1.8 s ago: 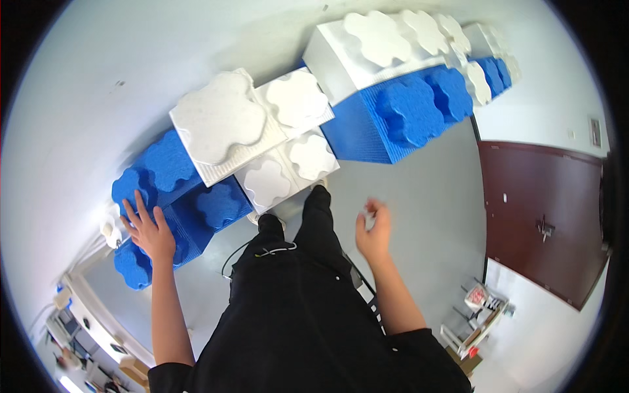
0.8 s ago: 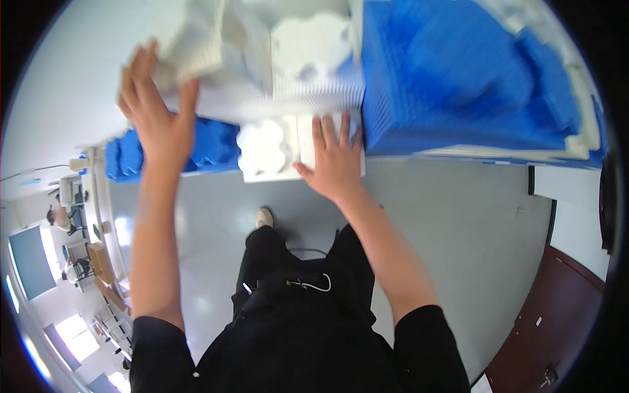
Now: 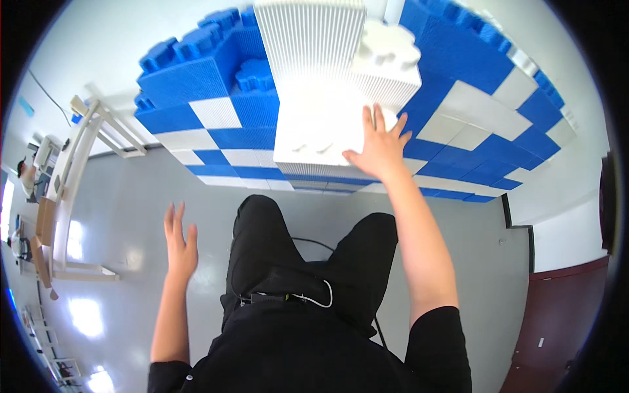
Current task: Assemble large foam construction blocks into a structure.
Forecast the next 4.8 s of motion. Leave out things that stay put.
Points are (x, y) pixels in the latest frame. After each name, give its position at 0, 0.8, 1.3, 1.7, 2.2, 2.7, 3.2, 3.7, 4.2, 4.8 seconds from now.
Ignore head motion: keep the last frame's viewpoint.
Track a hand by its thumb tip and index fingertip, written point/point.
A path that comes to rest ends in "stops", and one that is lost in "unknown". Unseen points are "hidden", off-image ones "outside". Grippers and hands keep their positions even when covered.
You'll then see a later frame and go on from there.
white single-stud foam block: (310, 34) (313, 44) (312, 83) (332, 94) (338, 33) (318, 34) (312, 40) (340, 42) (412, 1) (384, 145)
tall white-topped stack of foam blocks: (334, 113) (341, 143) (343, 170) (342, 166) (345, 137) (341, 138) (339, 143) (350, 142) (349, 141) (347, 120)
left hand: (192, 225)/(181, 202) (170, 250)/(158, 230) (210, 250)/(206, 236) (234, 298)/(239, 302) (241, 259)/(253, 265) (217, 236)/(223, 234) (305, 164)/(267, 121) (326, 173)/(279, 119) (323, 169)/(277, 117) (312, 169)/(270, 124)
right hand: (350, 152)/(369, 107) (347, 206)/(370, 158) (351, 224)/(375, 180) (358, 219)/(380, 170) (367, 182)/(383, 132) (349, 186)/(374, 143) (347, 199)/(372, 155) (338, 33)/outside unknown

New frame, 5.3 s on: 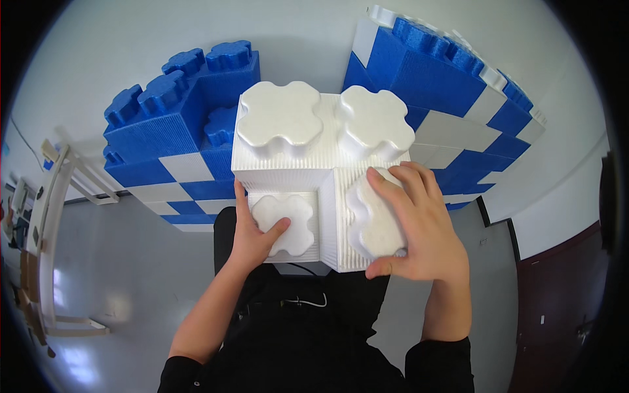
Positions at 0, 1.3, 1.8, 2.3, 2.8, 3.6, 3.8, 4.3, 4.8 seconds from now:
left hand: (286, 222)/(238, 182) (283, 226)/(243, 190) (283, 226)/(244, 192) outside outside outside outside (311, 257)/(307, 211) (313, 256)/(309, 210)

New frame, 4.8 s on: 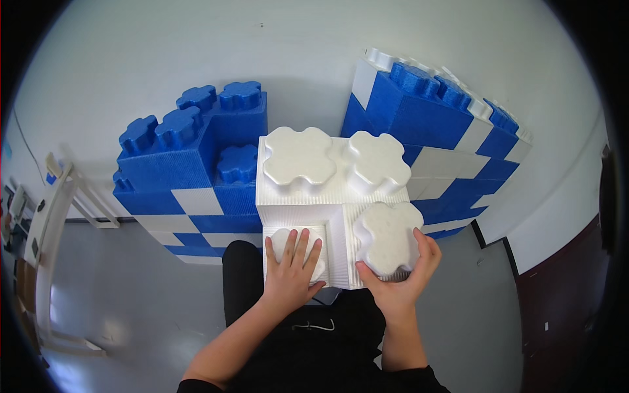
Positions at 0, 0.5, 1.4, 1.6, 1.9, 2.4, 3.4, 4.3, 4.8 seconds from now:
white single-stud foam block: (380, 243) (382, 244) (382, 243) (387, 246) (385, 247) (387, 244) (388, 241) (391, 244) (398, 240)
right hand: (359, 266)/(416, 232) (371, 272)/(425, 229) (416, 231)/(396, 215) (420, 235)/(400, 218) (420, 234)/(401, 217) (420, 235)/(401, 216) (425, 231)/(406, 215) (433, 233)/(411, 217) (438, 228)/(418, 216)

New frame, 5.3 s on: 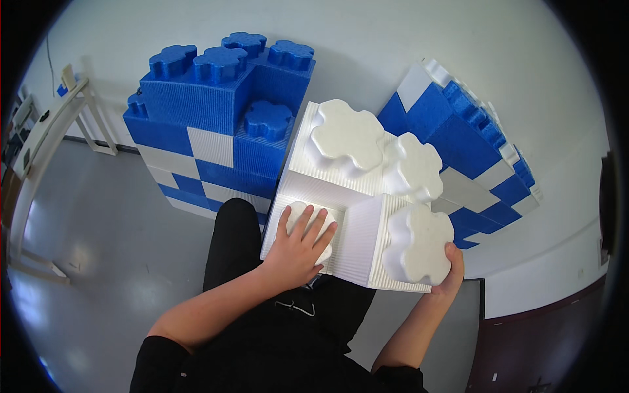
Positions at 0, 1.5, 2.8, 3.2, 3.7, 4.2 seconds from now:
white single-stud foam block: (408, 244) (339, 152) (321, 213) (315, 229) (301, 237) (328, 244)
tall white-topped stack of foam blocks: hidden (334, 219) (367, 170) (367, 170) (353, 192) (350, 194)
right hand: (450, 245)/(432, 228) (381, 129)/(363, 126) (361, 194)/(344, 191) (350, 214)/(344, 207) (355, 238)/(367, 223) (336, 245)/(356, 222)

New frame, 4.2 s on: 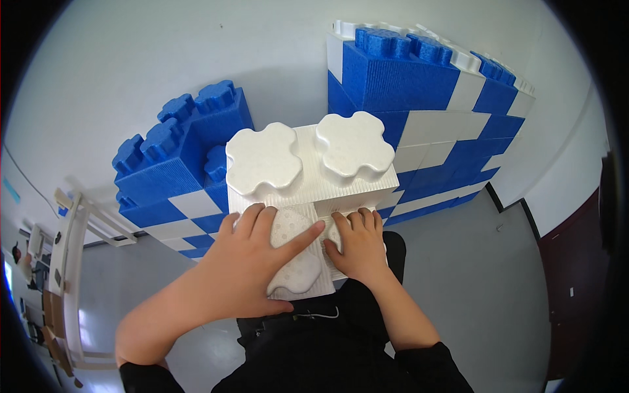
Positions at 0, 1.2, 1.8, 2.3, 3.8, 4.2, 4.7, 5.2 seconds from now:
white single-stud foam block: (285, 253) (267, 262) (261, 281) (289, 265) (282, 266) (288, 256) (293, 251) (297, 250)
left hand: (288, 287)/(316, 221) (211, 334)/(258, 225) (218, 333)/(228, 245) (253, 315)/(287, 229) (261, 319)/(283, 231) (275, 311)/(286, 225) (313, 285)/(292, 200) (305, 268)/(286, 193)

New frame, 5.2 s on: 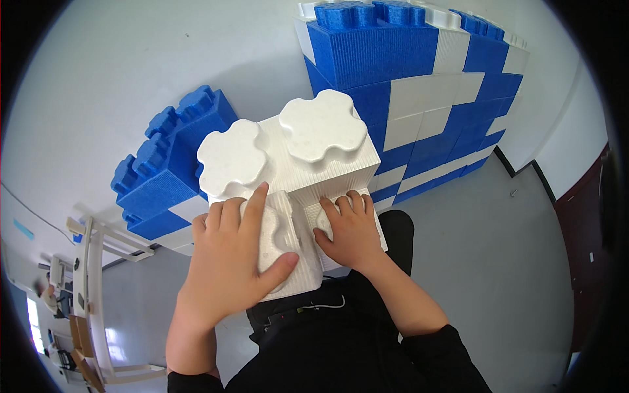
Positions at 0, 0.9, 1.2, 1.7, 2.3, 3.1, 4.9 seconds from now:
white single-stud foam block: (275, 246) (273, 249) (263, 253) (304, 249) (275, 244) (336, 226) (341, 213)
tall white-topped stack of foam blocks: (295, 181) (296, 183) (301, 175) (297, 167) (254, 155) (309, 179) (307, 177)
left hand: (287, 263)/(257, 189) (269, 285)/(285, 203) (232, 298)/(246, 189) (286, 295)/(305, 204) (276, 291)/(257, 183) (284, 245)/(268, 231) (282, 244)/(264, 227)
right hand: (318, 231)/(324, 199) (319, 232)/(325, 198) (318, 230)/(325, 199) (363, 195)/(352, 183) (293, 295)/(250, 185) (393, 254)/(330, 165) (364, 260)/(335, 163)

